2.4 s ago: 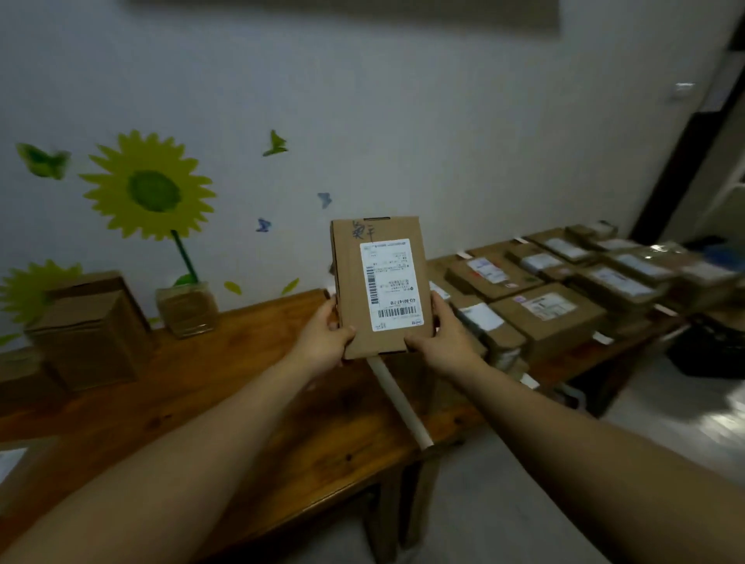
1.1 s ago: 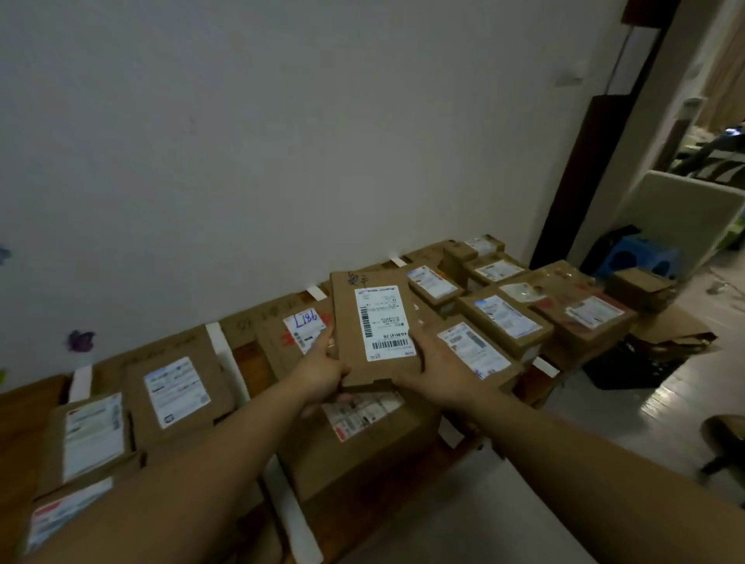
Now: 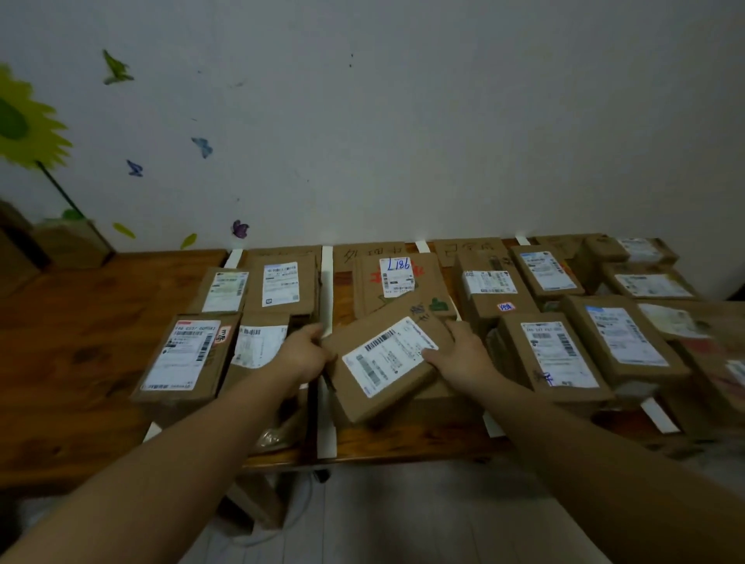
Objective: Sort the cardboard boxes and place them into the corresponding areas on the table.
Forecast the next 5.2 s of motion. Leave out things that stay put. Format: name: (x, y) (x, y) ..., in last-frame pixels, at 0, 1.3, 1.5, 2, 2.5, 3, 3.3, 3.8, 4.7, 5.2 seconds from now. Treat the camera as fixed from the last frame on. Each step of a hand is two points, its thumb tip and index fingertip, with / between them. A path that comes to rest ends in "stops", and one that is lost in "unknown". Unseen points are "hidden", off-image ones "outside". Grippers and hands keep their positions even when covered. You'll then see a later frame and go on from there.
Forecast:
wide flat cardboard box with white label and handwriting: outside outside outside outside outside outside outside outside (137, 328) (321, 355)
left hand: (332, 351)/(328, 326) outside outside outside outside outside outside outside (29, 307)/(53, 271) (216, 334)/(233, 307)
right hand: (424, 349)/(442, 318) (54, 288)/(108, 256) outside outside outside outside outside outside (42, 390)/(114, 375) (289, 403)/(364, 379)

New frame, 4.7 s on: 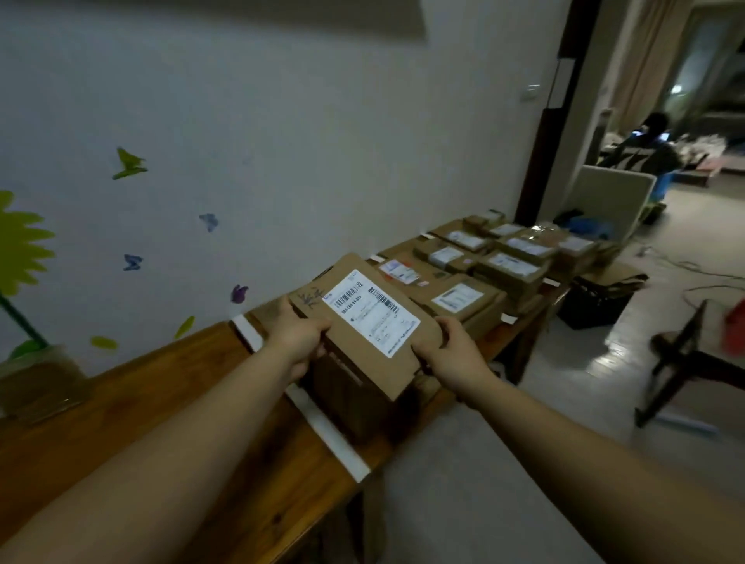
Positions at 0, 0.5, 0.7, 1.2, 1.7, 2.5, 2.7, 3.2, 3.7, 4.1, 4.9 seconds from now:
wide flat cardboard box with white label and handwriting: (367, 322) (471, 286) (461, 268) (452, 269) (464, 284) hidden hidden hidden hidden hidden hidden
small square tape-wrapped parcel: (46, 382) (46, 382) (46, 382) (46, 382) (46, 382) (46, 382) (46, 382) (46, 382) (46, 379) (52, 402) (47, 295)
left hand: (327, 321)/(309, 299) (438, 287)/(422, 277) (440, 277)/(421, 254) (462, 287)/(438, 271) (468, 285)/(440, 277) (146, 386)/(55, 376) (56, 423)/outside (14, 369)/outside (30, 352)/(20, 366) outside/(2, 399) (32, 329)/outside
right hand: (408, 341)/(427, 319) (509, 286)/(523, 264) (495, 265)/(502, 242) (483, 263)/(478, 247) (485, 269)/(475, 261) (228, 334)/(214, 307) (152, 361)/(144, 329) (79, 345)/(90, 322) (55, 356)/(73, 344) (45, 365)/(66, 381) (80, 315)/(96, 285)

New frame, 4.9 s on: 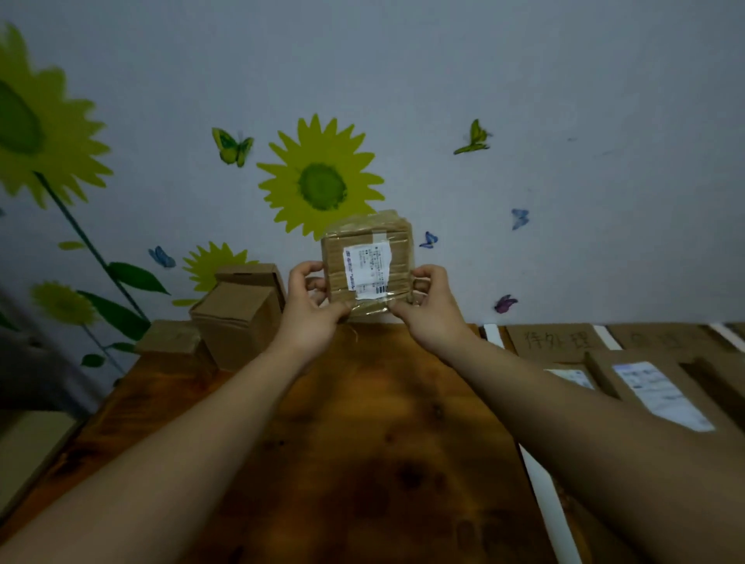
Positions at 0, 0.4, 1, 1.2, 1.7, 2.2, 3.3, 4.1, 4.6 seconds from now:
small square tape-wrapped parcel: (368, 267) (516, 333) outside outside outside outside outside stops
left hand: (350, 303)/(325, 266) (504, 364)/(463, 320) outside outside outside outside outside outside/(457, 500) (249, 393)/(197, 354)
right hand: (387, 303)/(409, 275) (548, 394)/(578, 342) outside unknown

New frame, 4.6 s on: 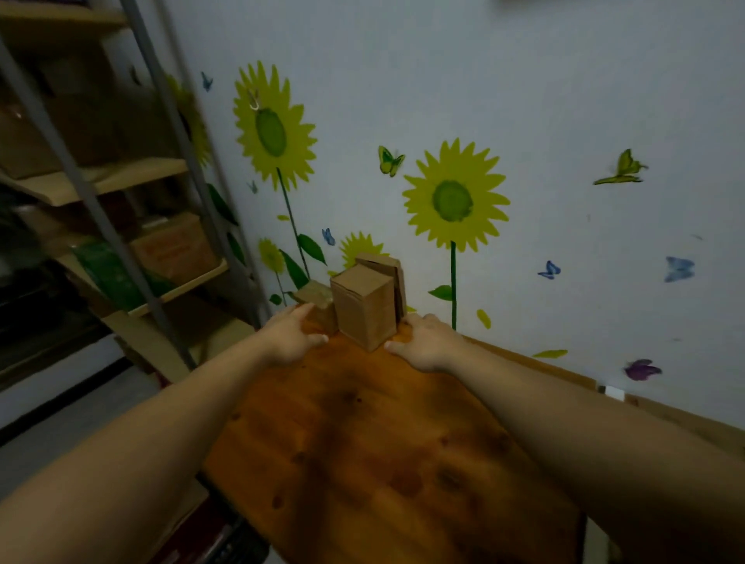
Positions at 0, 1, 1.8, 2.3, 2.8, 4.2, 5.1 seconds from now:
thick creased cardboard box with label and small sticker: (364, 306) (386, 318) (444, 293) (546, 377) outside outside outside
left hand: (329, 332)/(311, 297) (346, 281)/(342, 272) (378, 327)/(377, 288) (450, 427)/(464, 382) outside outside outside
right hand: (381, 340)/(405, 314) (360, 295)/(382, 299) (429, 336)/(444, 323) (487, 455)/(582, 428) outside unknown

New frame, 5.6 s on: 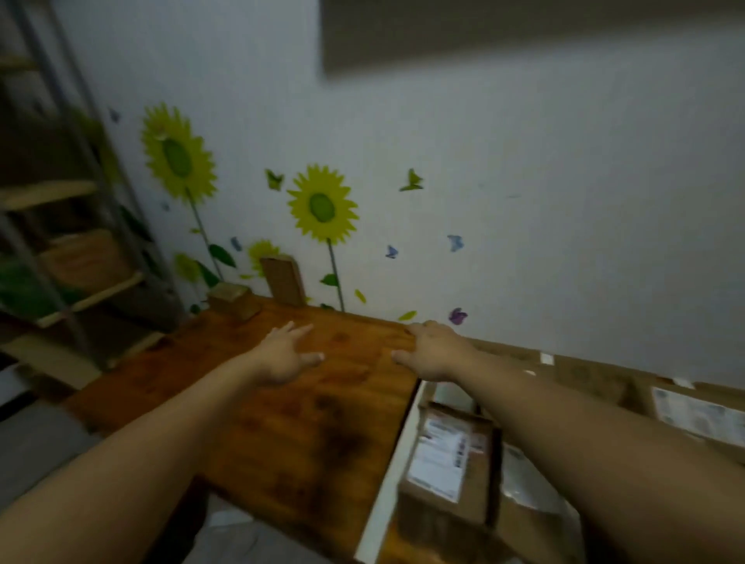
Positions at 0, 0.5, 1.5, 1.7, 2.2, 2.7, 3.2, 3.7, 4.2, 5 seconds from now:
small rectangular taped cardboard box: (233, 300) (233, 300) (230, 299) (235, 302) (252, 329) (280, 290) (273, 274) (307, 343) (420, 436) (434, 348)
left hand: (326, 353)/(311, 320) (174, 323)/(167, 300) (203, 287)/(204, 283) (208, 292)/(209, 287) (229, 293)/(232, 309) (243, 293)/(249, 279) (233, 276)/(238, 257) (281, 324)/(301, 310) (405, 388)/(416, 396) (425, 340)/(428, 319)
right hand: (386, 351)/(405, 330) (237, 318)/(261, 294) (218, 289)/(241, 289) (218, 290)/(237, 292) (251, 297)/(252, 315) (267, 294)/(283, 288) (257, 284)/(277, 274) (254, 357)/(306, 327) (335, 480)/(398, 422) (416, 358)/(425, 335)

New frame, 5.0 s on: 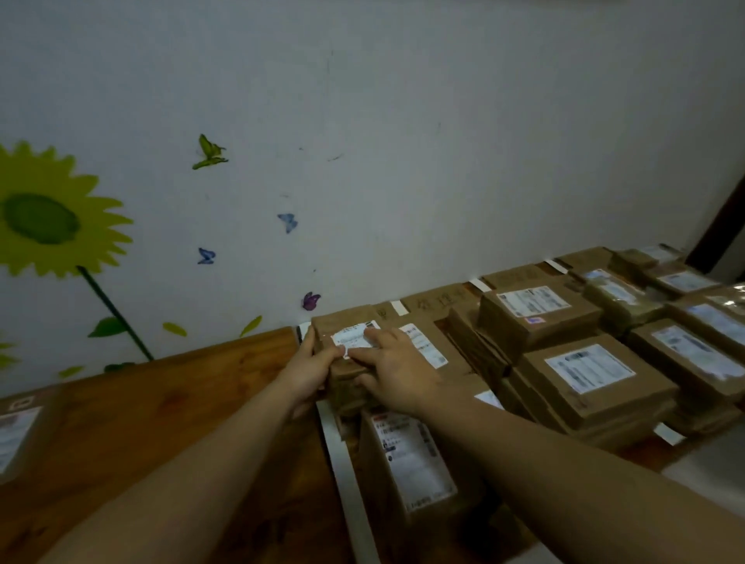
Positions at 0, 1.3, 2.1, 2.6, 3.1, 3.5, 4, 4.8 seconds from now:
small rectangular taped cardboard box: (353, 349) (367, 354) stops
flat cardboard box with red-bordered stickers: (16, 437) (16, 437) (16, 437) (6, 448) (3, 447) outside outside outside
left hand: (345, 346)/(328, 321) (169, 406)/(136, 388) outside outside outside outside outside outside
right hand: (355, 372)/(346, 341) (226, 382)/(241, 366) outside outside/(7, 426) outside outside outside outside

